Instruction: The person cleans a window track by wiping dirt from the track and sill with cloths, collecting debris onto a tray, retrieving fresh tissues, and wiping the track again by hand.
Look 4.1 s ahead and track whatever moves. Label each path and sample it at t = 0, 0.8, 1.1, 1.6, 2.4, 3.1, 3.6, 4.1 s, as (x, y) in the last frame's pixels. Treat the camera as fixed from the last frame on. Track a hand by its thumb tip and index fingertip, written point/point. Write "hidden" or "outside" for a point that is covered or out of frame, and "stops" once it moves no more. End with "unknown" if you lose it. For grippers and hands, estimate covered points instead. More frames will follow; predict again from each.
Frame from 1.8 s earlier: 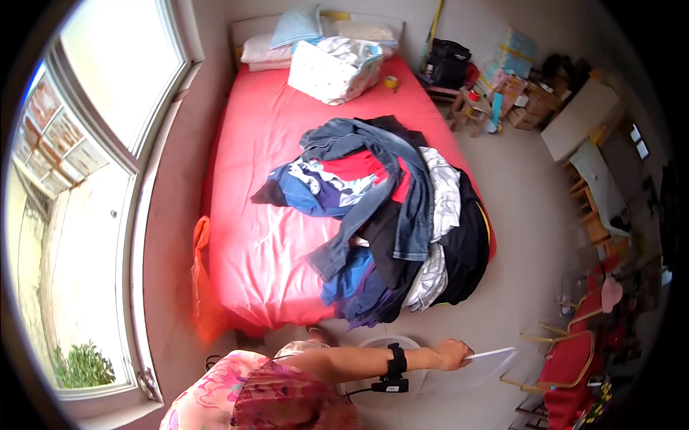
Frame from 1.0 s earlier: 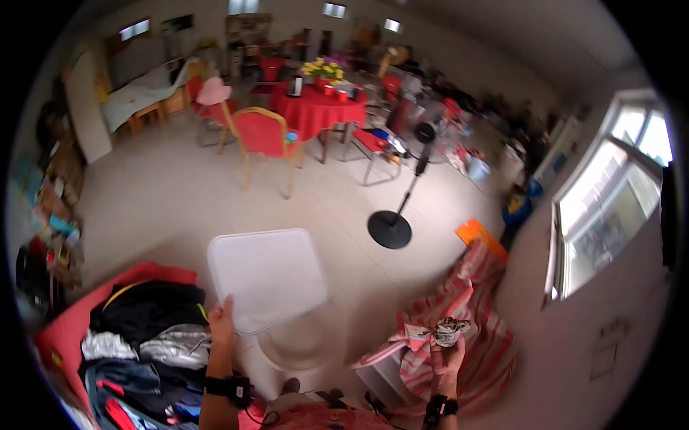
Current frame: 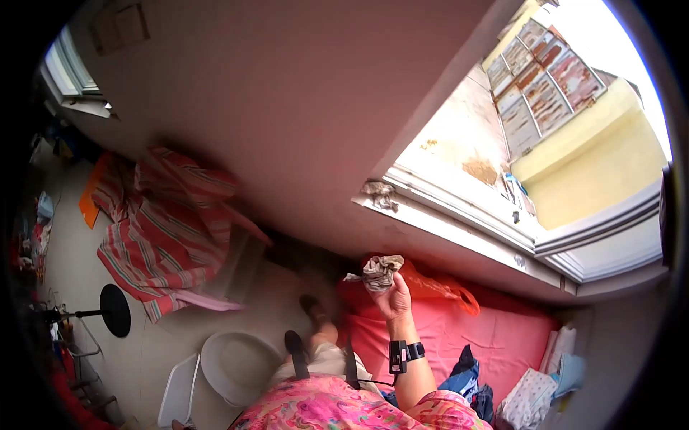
white plastic tray: hidden hidden hidden hidden hidden hidden (188, 400) (165, 406)
dirty crumpled wad of tissue: (380, 272) (477, 298) (444, 272) (438, 289) (438, 298) hidden hidden hidden
right hand: (397, 270)/(383, 260) (487, 304)/(485, 294) (455, 274)/(452, 269) (447, 290)/(446, 286) (447, 288)/(444, 293) (433, 277)/(429, 276) (409, 276)/(409, 270) (282, 246)/(279, 243)

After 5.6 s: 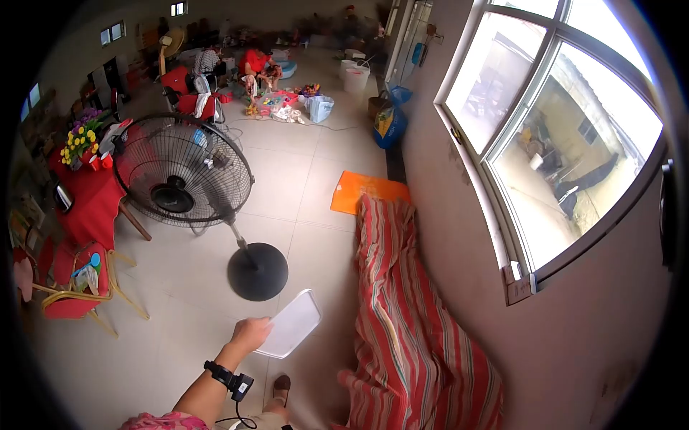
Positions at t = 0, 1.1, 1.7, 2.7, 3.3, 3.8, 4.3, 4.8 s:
white plastic tray: (289, 325) (322, 181) (296, 158) (276, 149) (293, 111) (305, 100) (316, 94) (340, 96)
left hand: (273, 325)/(266, 327) (302, 169)/(298, 173) (282, 148)/(278, 152) (265, 145)/(263, 150) (287, 107)/(286, 112) (301, 97)/(300, 101) (318, 90)/(319, 94) (347, 90)/(350, 92)
right hand: outside/(408, 426) (447, 377)/(445, 380) (451, 226)/(454, 229) (382, 121)/(381, 125) (381, 92)/(381, 96) (361, 68)/(360, 70) (335, 68)/(336, 70) (303, 87)/(304, 88)

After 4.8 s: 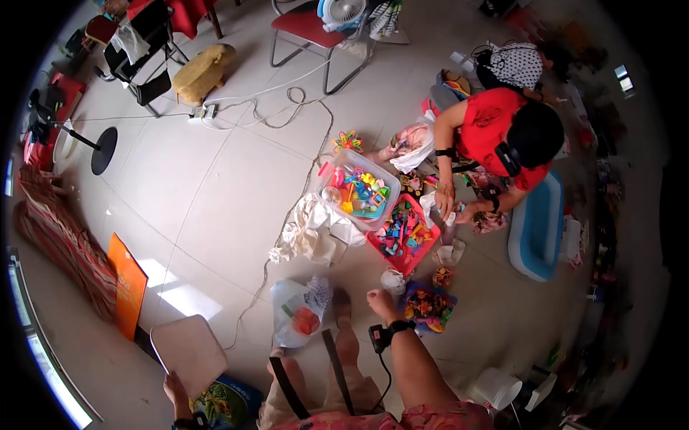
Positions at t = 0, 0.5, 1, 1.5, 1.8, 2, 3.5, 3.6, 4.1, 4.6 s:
white plastic tray: (189, 354) (219, 368) (245, 378) (237, 388) (239, 387) (243, 384) (223, 407) (205, 408) (118, 390) (65, 338)
clean white tissue: (335, 229) (335, 229) (332, 228) (332, 235) (328, 244) (324, 252) (346, 237) (333, 243) (237, 192) (93, 168)

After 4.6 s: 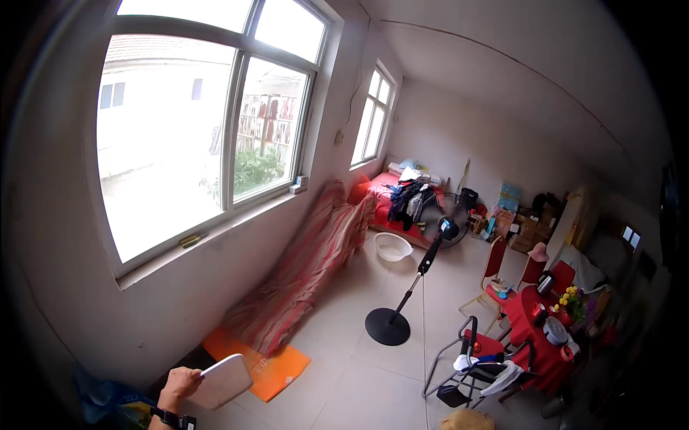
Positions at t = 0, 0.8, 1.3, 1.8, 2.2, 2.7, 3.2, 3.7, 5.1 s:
white plastic tray: (221, 382) (296, 249) (327, 204) (342, 177) (364, 175) (367, 178) (359, 181) (359, 181) (357, 187)
clean white tissue: outside (400, 286) (387, 226) (406, 223) (425, 239) (418, 216) (405, 199) (389, 192) (368, 191)
left hand: (204, 375)/(198, 375) (280, 249)/(277, 249) (315, 202)/(312, 205) (334, 176)/(332, 178) (356, 174)/(354, 176) (362, 177)/(360, 178) (356, 179)/(354, 180) stops
right hand: (434, 417)/(433, 417) (409, 273)/(409, 276) (391, 222)/(393, 224) (409, 222)/(411, 221) (429, 235)/(430, 238) (421, 214)/(422, 215) (407, 197)/(407, 199) (389, 190)/(389, 191) (373, 192)/(371, 192)

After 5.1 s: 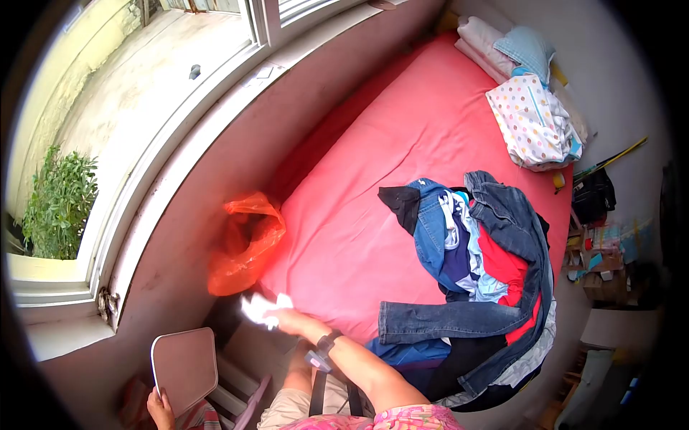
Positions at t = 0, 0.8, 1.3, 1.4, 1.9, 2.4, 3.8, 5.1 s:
white plastic tray: (185, 369) (189, 368) (192, 353) (195, 350) (201, 349) (204, 362) (156, 370) (124, 331)
clean white tissue: (264, 309) (267, 345) (323, 250) (292, 308) (293, 298) (373, 135) (229, 199) (232, 291)
left hand: (161, 395)/(157, 388) (169, 391)/(167, 388) (169, 381)/(169, 378) (170, 379)/(169, 376) (175, 380)/(175, 374) (182, 393)/(180, 391) (157, 395)/(154, 388) (116, 374)/(123, 369)
right hand: (289, 323)/(276, 320) (276, 329)/(263, 327) (330, 277)/(317, 268) (313, 298)/(297, 291) (310, 279)/(297, 272) (359, 147)/(359, 138) (227, 198)/(229, 185) (204, 285)/(217, 278)

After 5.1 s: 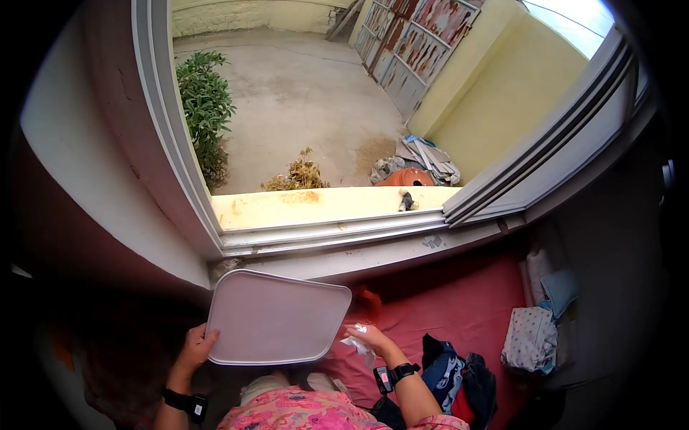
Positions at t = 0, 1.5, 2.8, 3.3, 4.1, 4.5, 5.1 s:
white plastic tray: (277, 318) (407, 337) (407, 327) stops
dirty twisted gray wipe: (225, 268) (225, 268) (222, 270) (336, 239) (433, 214) (399, 216) (282, 232)
clean white tissue: (358, 343) (249, 327) (158, 354) (153, 349) (169, 355) (165, 355) (157, 344)
left hand: (217, 331)/(223, 331) (256, 308)/(257, 313) (149, 351)/(143, 341) (143, 342)/(134, 336) (160, 346)/(148, 339) (156, 346)/(145, 339) (148, 336)/(134, 327)
right hand: (347, 330)/(345, 328) (425, 352)/(424, 354) (230, 268)/(233, 262) (349, 237)/(352, 237) (438, 216)/(438, 215) (401, 222)/(400, 223) (298, 225)/(294, 222)

